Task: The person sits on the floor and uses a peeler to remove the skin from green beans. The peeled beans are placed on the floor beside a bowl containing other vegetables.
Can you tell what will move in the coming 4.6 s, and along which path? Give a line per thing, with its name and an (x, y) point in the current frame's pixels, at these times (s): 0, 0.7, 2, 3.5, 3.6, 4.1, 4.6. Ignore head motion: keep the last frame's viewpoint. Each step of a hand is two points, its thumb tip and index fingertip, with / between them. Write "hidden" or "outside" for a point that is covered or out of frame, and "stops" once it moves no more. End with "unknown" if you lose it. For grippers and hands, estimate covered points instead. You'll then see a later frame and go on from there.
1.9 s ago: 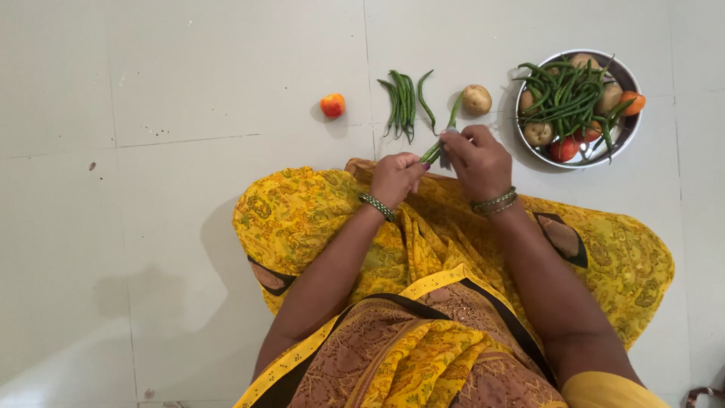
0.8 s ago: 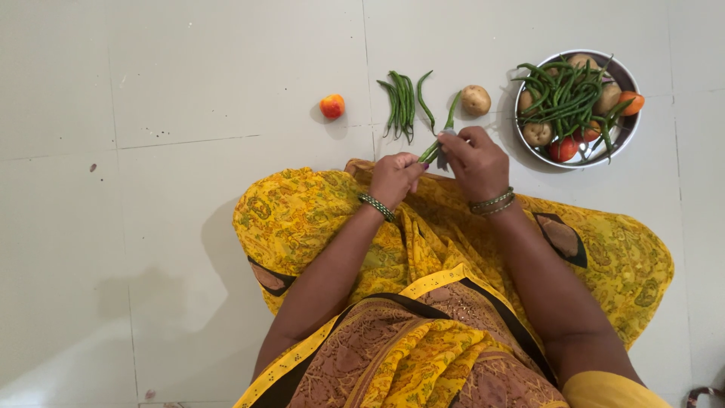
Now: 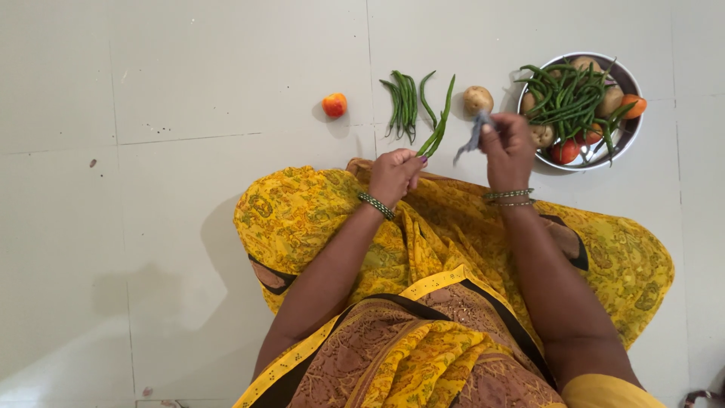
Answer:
small grey cloth: (477, 133) (458, 153) (565, 103) outside outside (626, 112) hidden
left hand: (422, 157)/(425, 168) (425, 165)/(427, 177) (415, 156)/(417, 166) (360, 113)/(353, 119) (346, 105)/(336, 102) (429, 126)/(413, 125) (427, 155)/(409, 153)
right hand: (487, 125)/(490, 120) (458, 141)/(454, 135) (578, 85)/(574, 89) outside outside (632, 86)/(643, 80) (559, 109)/(554, 94)

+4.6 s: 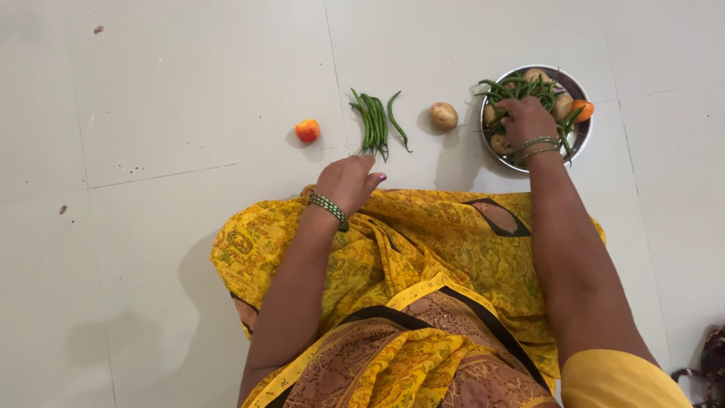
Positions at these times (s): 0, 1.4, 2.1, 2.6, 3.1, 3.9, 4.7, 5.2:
small grey cloth: hidden (441, 180) hidden hidden (539, 114) (417, 184) (424, 179) (410, 138)
curved green chili: hidden (413, 157) (374, 174) (381, 171) (372, 160) (398, 155) (406, 144) (399, 158)
green chili: hidden hidden hidden hidden (560, 67) (402, 153) (413, 142) (402, 160)
left hand: (383, 175)/(366, 174) (402, 164)/(406, 159) (372, 151)/(378, 146) (380, 160)/(386, 151) (378, 159)/(374, 144) (403, 174)/(411, 166) (404, 174)/(410, 175) (398, 170)/(402, 171)
right hand: (505, 121)/(499, 107) (428, 156)/(425, 152) (495, 108)/(493, 106) (497, 106)/(501, 99) (548, 89)/(558, 82) (403, 167)/(403, 155) (405, 160)/(408, 153) (422, 148)/(426, 126)

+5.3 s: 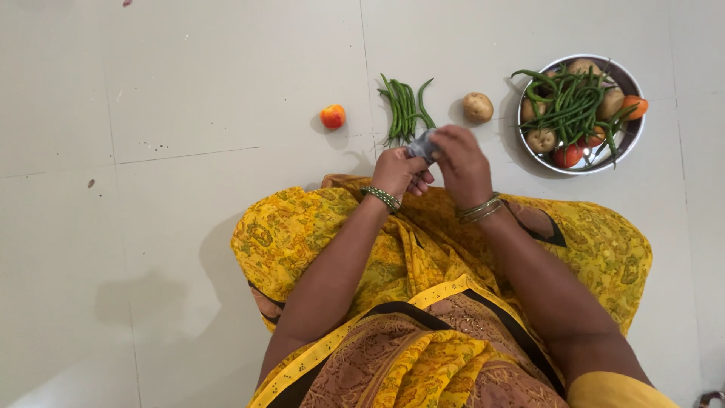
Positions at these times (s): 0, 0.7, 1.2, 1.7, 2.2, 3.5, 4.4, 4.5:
small grey cloth: (423, 146) (425, 147) (431, 147) (449, 141) (485, 122) (452, 143) (433, 157) (434, 157)
curved green chili: (431, 127) (430, 131) (434, 129) (446, 159) (443, 137) (441, 150) (431, 129) (432, 130)
green chili: hidden hidden hidden (444, 165) (440, 148) (441, 157) hidden hidden
left hand: (426, 159)/(427, 164) (423, 159)/(429, 161) (428, 163)/(429, 168) (436, 177)/(441, 175) (431, 166)/(436, 163) (434, 169)/(439, 168) (426, 162)/(429, 164) (427, 162)/(430, 163)
right hand: (437, 152)/(436, 135) (432, 154)/(433, 144) (433, 152)/(440, 149) (450, 134)/(461, 131) (488, 112)/(500, 108) (450, 134)/(454, 128) (433, 149)/(439, 143) (436, 148)/(441, 143)

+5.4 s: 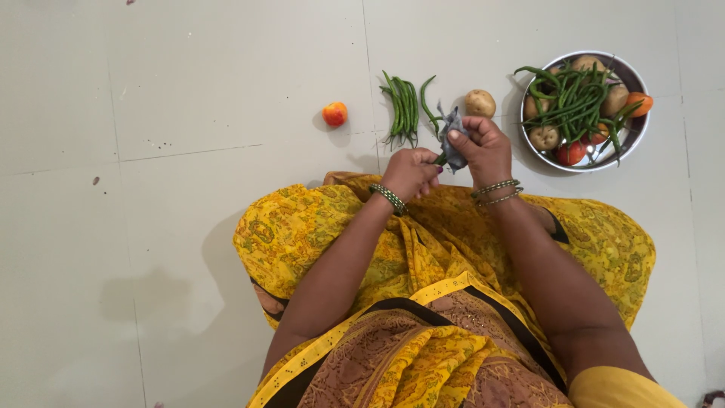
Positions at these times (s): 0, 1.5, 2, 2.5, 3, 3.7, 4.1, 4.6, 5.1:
small grey cloth: (453, 138) (451, 144) (445, 148) (446, 157) (445, 157) (456, 153) (444, 145) (437, 146) (473, 126)
curved green chili: (442, 153) (453, 118) (452, 119) (453, 125) (453, 123) (453, 125) (443, 113) (446, 119) (443, 127)
left hand: (439, 167)/(442, 167) (435, 160)/(428, 171) stops
right hand: (453, 134)/(458, 123) (448, 140)/(465, 122) (454, 137)/(444, 138) (454, 137)/(449, 133) (449, 140)/(457, 122) (459, 136)/(461, 129) (450, 138)/(450, 124) (443, 140)/(447, 135) (477, 119)/(476, 113)

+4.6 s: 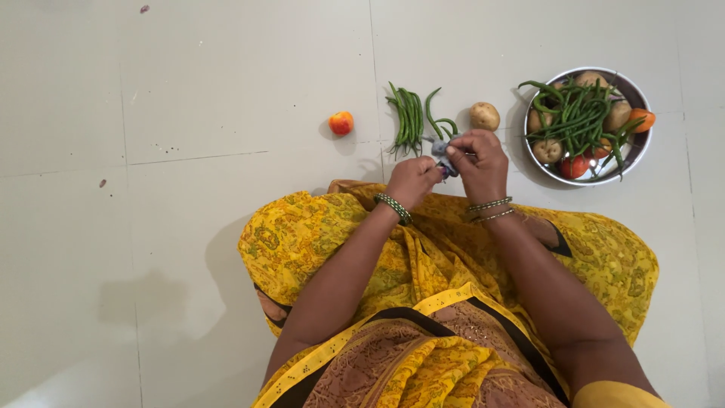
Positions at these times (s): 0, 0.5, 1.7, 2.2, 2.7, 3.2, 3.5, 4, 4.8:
small grey cloth: (444, 155) (481, 136) (456, 155) (461, 147) (465, 141) (455, 150) (448, 155) (455, 149) (441, 156)
curved green chili: (453, 129) (450, 136) (454, 131) (454, 149) (456, 152) (452, 132) (449, 129) (451, 132) (446, 129)
green chili: hidden (446, 149) hidden (452, 158) (455, 160) hidden hidden hidden hidden
right hand: (450, 149)/(454, 144) (484, 130)/(484, 124) (456, 148)/(452, 139) (468, 141)/(468, 131) (471, 137)/(472, 127) (461, 145)/(461, 135) (451, 151)/(453, 141) (460, 145)/(461, 135) (448, 158)/(446, 146)

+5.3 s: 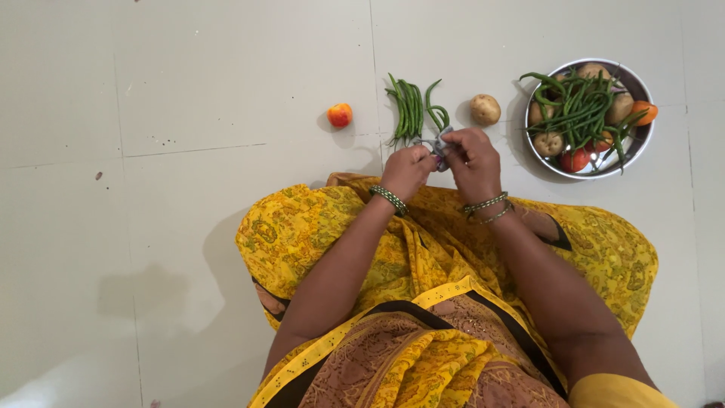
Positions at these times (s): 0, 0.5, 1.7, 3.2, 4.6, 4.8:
small grey cloth: (442, 148) (449, 144) (446, 146) (446, 137) (479, 122) (483, 119)
curved green chili: (445, 120) (448, 124) (446, 124) (453, 119) (464, 146) (468, 145)
left hand: (435, 158)/(429, 172) (440, 162)/(436, 174) (439, 161)/(434, 174) (441, 161)/(435, 173) (450, 165)/(443, 178) (450, 165)/(443, 179)
right hand: (448, 150)/(447, 138) (455, 143)/(455, 132) (452, 148)/(452, 135) (447, 146)/(450, 141) (479, 121)/(485, 118) (485, 119)/(491, 115)

